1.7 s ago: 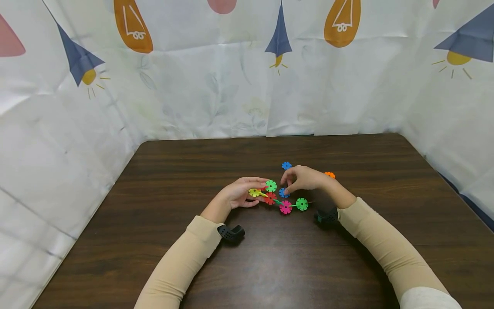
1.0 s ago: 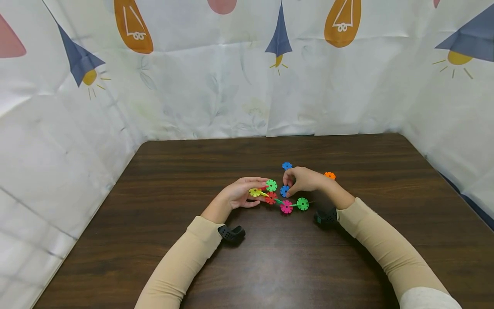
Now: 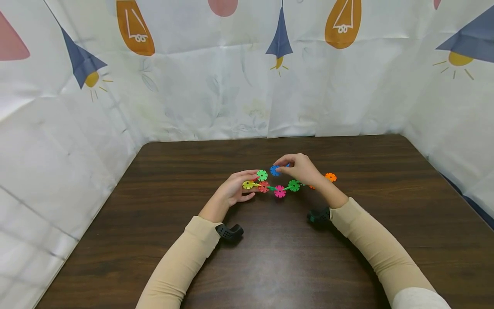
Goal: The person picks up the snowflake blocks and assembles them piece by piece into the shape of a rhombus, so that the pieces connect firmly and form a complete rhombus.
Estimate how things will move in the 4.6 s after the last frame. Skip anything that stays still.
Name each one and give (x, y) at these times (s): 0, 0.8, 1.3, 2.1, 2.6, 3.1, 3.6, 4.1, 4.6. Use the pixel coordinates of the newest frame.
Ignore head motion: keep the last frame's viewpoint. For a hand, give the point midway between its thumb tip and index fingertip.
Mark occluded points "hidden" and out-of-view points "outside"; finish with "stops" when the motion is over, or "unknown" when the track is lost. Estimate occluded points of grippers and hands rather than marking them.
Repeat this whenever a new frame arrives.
blue snowflake block: (276, 171) (269, 171) (268, 172) stops
blue snowflake block: (288, 166) (288, 166) (288, 166) (288, 166) (288, 166) (288, 166) (287, 167) (288, 165) (279, 161)
right hand: (269, 169) (265, 171) (263, 173) (261, 173) (263, 172) (282, 159) (283, 165) (283, 166) (274, 158)

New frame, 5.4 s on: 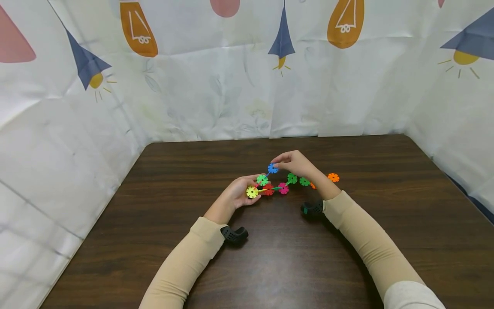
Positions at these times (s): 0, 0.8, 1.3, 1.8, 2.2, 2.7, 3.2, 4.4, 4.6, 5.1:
blue snowflake block: (272, 169) (267, 170) (267, 172) (264, 173) stops
green snowflake block: (305, 181) (305, 181) (305, 181) (305, 181) (305, 181) (305, 181) (302, 177) (273, 167) stops
right hand: (266, 165) (260, 166) (260, 168) (264, 165) (292, 169) (300, 182) (296, 176) (267, 165) stops

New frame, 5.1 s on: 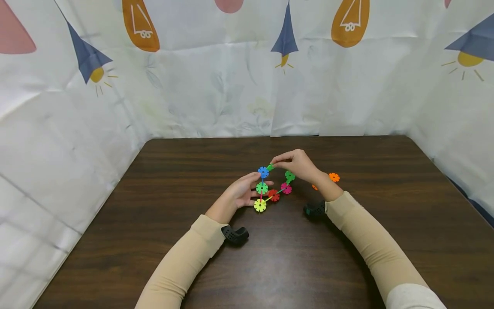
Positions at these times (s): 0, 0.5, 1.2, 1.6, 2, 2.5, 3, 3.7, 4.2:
orange snowflake block: (315, 187) (315, 187) (315, 187) (315, 187) (315, 187) (315, 187) (317, 185) (318, 184) (303, 169)
right hand: (266, 165) (266, 167) (264, 169) (261, 169) (270, 166) (302, 164) (312, 181) (314, 183) (298, 166)

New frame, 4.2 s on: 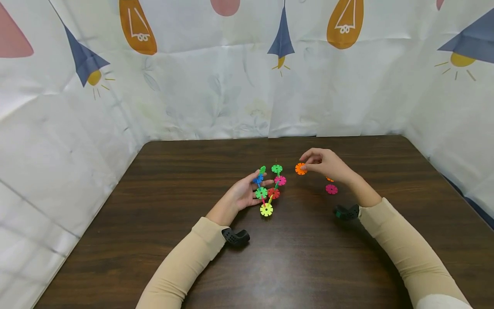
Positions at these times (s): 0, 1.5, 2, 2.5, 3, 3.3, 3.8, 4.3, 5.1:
multicolored snowflake block chain: (274, 194) (275, 196) (274, 202) (272, 203) stops
blue snowflake block: (259, 186) (261, 188) (261, 189) (259, 190) (258, 196) stops
blue snowflake block: (259, 179) (262, 182) (262, 182) (261, 183) (256, 189) stops
green snowflake block: (262, 171) (264, 173) (265, 175) (264, 176) (261, 182) stops
orange snowflake block: (301, 169) (270, 167) (270, 169) (269, 171) (266, 175) stops
right hand: (296, 167) (263, 163) (262, 165) (262, 167) (259, 170) (270, 163) (303, 165) (321, 175) (329, 178)

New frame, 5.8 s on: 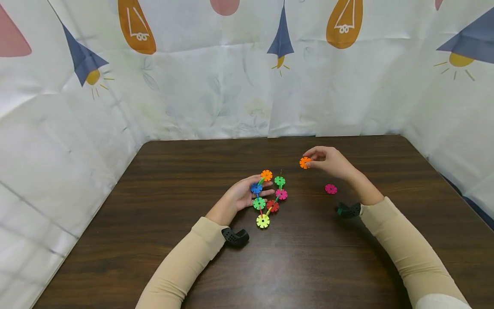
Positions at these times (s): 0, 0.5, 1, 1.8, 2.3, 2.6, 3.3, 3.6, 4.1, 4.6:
orange snowflake block: (305, 162) (285, 163) (273, 167) (272, 169) (271, 169) (270, 170) (270, 172) stops
right hand: (300, 163) (278, 163) (266, 165) (267, 168) (267, 170) (265, 170) (265, 172) (264, 173) (274, 170) (304, 174)

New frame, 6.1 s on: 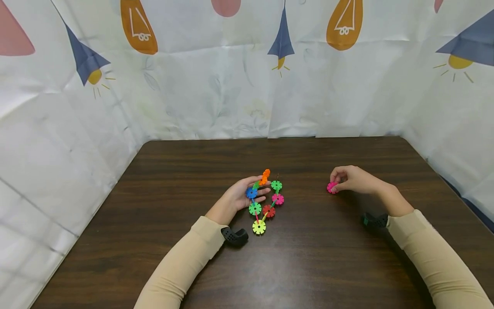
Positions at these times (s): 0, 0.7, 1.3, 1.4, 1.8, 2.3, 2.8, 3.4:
pink snowflake block: (333, 187) (314, 162) (277, 165) (275, 166) (271, 168) stops
right hand: (326, 188) (309, 165) (270, 162) (268, 163) (263, 164) (262, 166) (261, 170) (267, 180)

